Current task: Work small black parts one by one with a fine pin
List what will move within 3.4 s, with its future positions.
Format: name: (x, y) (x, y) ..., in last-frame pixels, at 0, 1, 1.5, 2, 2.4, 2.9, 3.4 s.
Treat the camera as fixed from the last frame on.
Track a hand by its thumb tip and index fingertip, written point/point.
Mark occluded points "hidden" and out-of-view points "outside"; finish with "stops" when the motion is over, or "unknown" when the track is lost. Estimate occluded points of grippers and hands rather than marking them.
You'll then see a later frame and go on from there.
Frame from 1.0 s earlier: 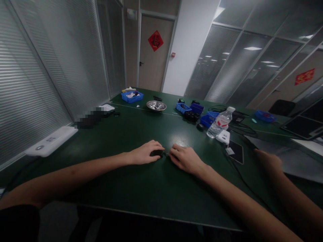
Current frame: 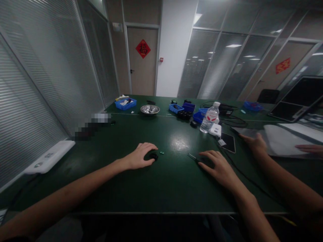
left hand: (154, 161)/(158, 151) (113, 131)/(111, 130) (163, 157)/(164, 151) (168, 155)/(167, 154) (126, 128)/(125, 127) (112, 129)/(110, 128) (111, 129)/(108, 129)

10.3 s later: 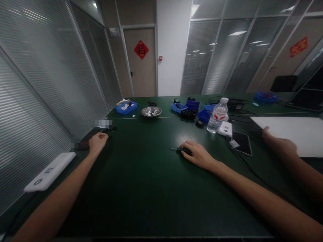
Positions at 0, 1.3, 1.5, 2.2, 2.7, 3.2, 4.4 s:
dark-handled fine pin tool: (182, 150) (182, 150) (182, 149) (182, 150) (182, 159) (181, 162) (182, 165)
small black plastic part: hidden hidden hidden (160, 160) (163, 161) (163, 164) (164, 165)
left hand: (107, 137)/(106, 137) (110, 136)/(111, 135) (110, 136)/(109, 136) (160, 158)/(161, 158) (167, 160)/(169, 161) (167, 169)/(170, 163) (168, 167)/(172, 164)
right hand: (184, 153)/(180, 149) (184, 153)/(180, 149) (184, 153)/(180, 149) (183, 153)/(180, 149) (183, 161)/(180, 157) (181, 166)/(180, 161) (180, 169)/(178, 163)

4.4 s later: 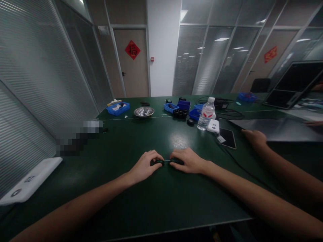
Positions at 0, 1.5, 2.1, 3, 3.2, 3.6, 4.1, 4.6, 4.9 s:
dark-handled fine pin tool: (175, 161) (174, 157) (174, 157) (178, 149) stops
small black plastic part: (157, 163) (161, 158) (157, 160) (158, 162) (160, 164) (163, 166) (158, 163) (115, 147) (96, 141)
left hand: (162, 164)/(165, 161) (162, 161)/(167, 154) (163, 162)/(166, 152) (163, 166)/(164, 152) (166, 170)/(164, 162) (167, 169)/(161, 149) (161, 166)/(163, 156) (101, 144)/(103, 140) (93, 140)/(97, 140)
right hand: (173, 165)/(171, 160) (172, 161)/(170, 157) (171, 159)/(171, 156) (175, 151)/(173, 149) stops

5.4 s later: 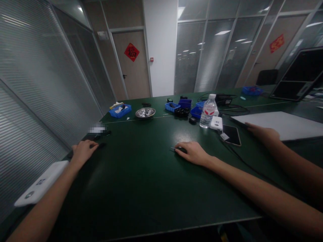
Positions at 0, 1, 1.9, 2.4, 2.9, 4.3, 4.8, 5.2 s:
left hand: (97, 146)/(96, 146) (103, 145)/(102, 141) (102, 145)/(102, 144) (101, 145)/(100, 145) (101, 145)/(100, 144) (103, 146)/(106, 144) stops

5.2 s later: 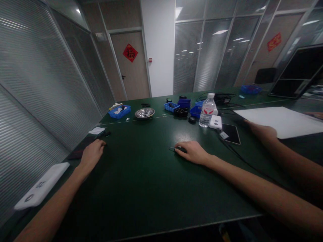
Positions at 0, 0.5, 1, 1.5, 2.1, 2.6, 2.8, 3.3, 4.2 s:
dark-handled fine pin tool: (180, 149) (180, 148) (180, 148) (177, 159) (176, 162) (174, 163) (175, 163) (174, 162) (176, 157)
small black plastic part: hidden (126, 149) (163, 164) stops
left hand: (104, 147)/(106, 145) (123, 150)/(127, 143) (148, 180)/(160, 165) stops
right hand: (177, 152)/(175, 148) (177, 151)/(175, 148) (177, 151)/(175, 148) (175, 162)/(172, 159) (175, 166)/(171, 162) (174, 167)/(169, 163) (174, 167)/(169, 163) (174, 166)/(170, 162) (173, 159)/(171, 156)

